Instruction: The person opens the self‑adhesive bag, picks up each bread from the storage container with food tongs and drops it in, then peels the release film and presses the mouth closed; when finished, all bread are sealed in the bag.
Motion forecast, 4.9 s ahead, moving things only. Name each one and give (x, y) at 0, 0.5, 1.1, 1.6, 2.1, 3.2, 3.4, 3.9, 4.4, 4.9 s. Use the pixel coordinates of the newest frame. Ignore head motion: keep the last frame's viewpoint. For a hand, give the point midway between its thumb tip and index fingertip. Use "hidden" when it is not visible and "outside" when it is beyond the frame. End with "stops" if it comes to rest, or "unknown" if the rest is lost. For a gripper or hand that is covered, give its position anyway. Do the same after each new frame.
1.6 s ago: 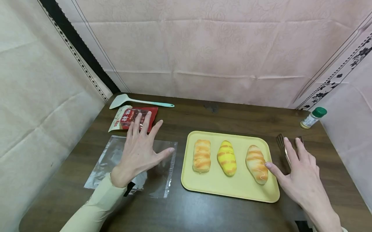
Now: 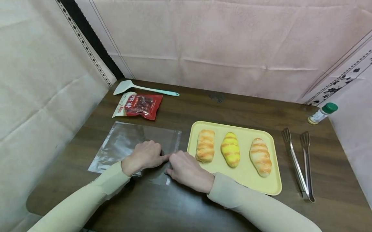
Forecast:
left hand: (161, 159) (161, 160) (157, 154) (159, 149) (159, 153) (153, 153) stops
right hand: (170, 170) (166, 171) (167, 168) (163, 166) (164, 168) (164, 167) (165, 166) (183, 157) (248, 160) (302, 164)

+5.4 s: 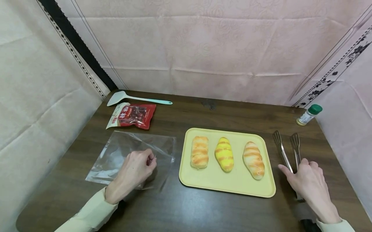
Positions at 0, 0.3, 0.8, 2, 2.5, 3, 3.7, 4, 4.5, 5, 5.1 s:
metal food tongs: (292, 165) (292, 165) (296, 165) (247, 172) (220, 180) (216, 179) (222, 176) (223, 177) (214, 177) (202, 181) (201, 180)
rectangular orange-striped bread: (199, 153) (199, 153) (199, 153) (199, 153) (199, 153) (198, 150) (199, 150) (198, 151) (186, 152) (172, 160) (171, 161)
right hand: (290, 166) (290, 168) (296, 169) (252, 181) (224, 188) (220, 188) (227, 193) (229, 194) (224, 196) (214, 198) (213, 197)

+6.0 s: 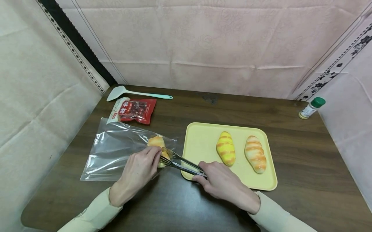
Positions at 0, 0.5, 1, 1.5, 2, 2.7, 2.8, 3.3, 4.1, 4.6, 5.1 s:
clear plastic bag: (127, 151) (129, 149) (132, 154) (138, 151) (140, 151) (136, 154) stops
metal food tongs: (186, 166) (183, 170) (182, 166) (177, 161) (171, 160) (163, 158) (163, 158) (159, 154) (164, 160) (184, 166) (219, 171)
rectangular orange-striped bread: (159, 151) (159, 148) (156, 148) (146, 144) (141, 142) (132, 143) (132, 144) (127, 144) stops
left hand: (159, 153) (158, 152) (154, 149) (158, 153) (163, 157) (162, 159) (160, 158) (161, 158) (153, 155) stops
right hand: (197, 178) (192, 184) (197, 180) (188, 172) (179, 168) (169, 167) (170, 168) (167, 165) (171, 169) (197, 178) (229, 191)

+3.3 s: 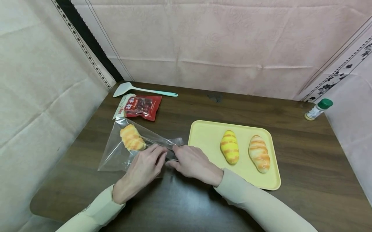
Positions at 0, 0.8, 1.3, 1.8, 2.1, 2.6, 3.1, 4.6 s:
metal food tongs: (163, 150) (168, 156) (187, 162) (222, 169) (243, 173) (249, 175) (248, 174) (243, 171)
yellow striped bread: (230, 147) (230, 147) (230, 147) (230, 147) (230, 147) (230, 147) (230, 146) (218, 144)
left hand: (165, 154) (157, 151) stops
right hand: (170, 161) (174, 165) (200, 175) (232, 189) (249, 193) (255, 194) (253, 192) (250, 190)

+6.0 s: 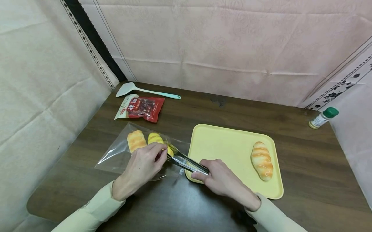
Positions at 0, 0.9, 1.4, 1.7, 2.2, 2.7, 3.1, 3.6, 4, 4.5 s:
metal food tongs: (186, 162) (172, 154) (177, 154) (181, 154) (190, 160) (207, 166) (234, 174) (270, 190) (284, 198) (284, 196)
yellow striped bread: (160, 144) (148, 140) (149, 138) (156, 139) stops
left hand: (164, 152) (163, 152) (162, 148) stops
right hand: (196, 176) (180, 167) (181, 165) (188, 167) (198, 174) (215, 183) (242, 195) (276, 211) (289, 217) (289, 215)

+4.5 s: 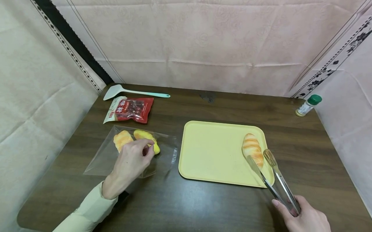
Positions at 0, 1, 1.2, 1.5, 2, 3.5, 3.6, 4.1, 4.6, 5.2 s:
metal food tongs: (276, 184) (273, 182) (273, 182) (274, 181) (275, 182) (208, 165) (203, 163) (188, 157) (177, 154) (165, 152)
oval orange-striped bread: (252, 151) (253, 151) (253, 151) (253, 151) (252, 152) (176, 155) (172, 154) (160, 156) (146, 152) (130, 148)
right hand: (281, 202) (280, 196) (280, 197) (279, 198) (279, 199) (226, 178) (223, 175) (208, 165) (190, 160) (178, 159)

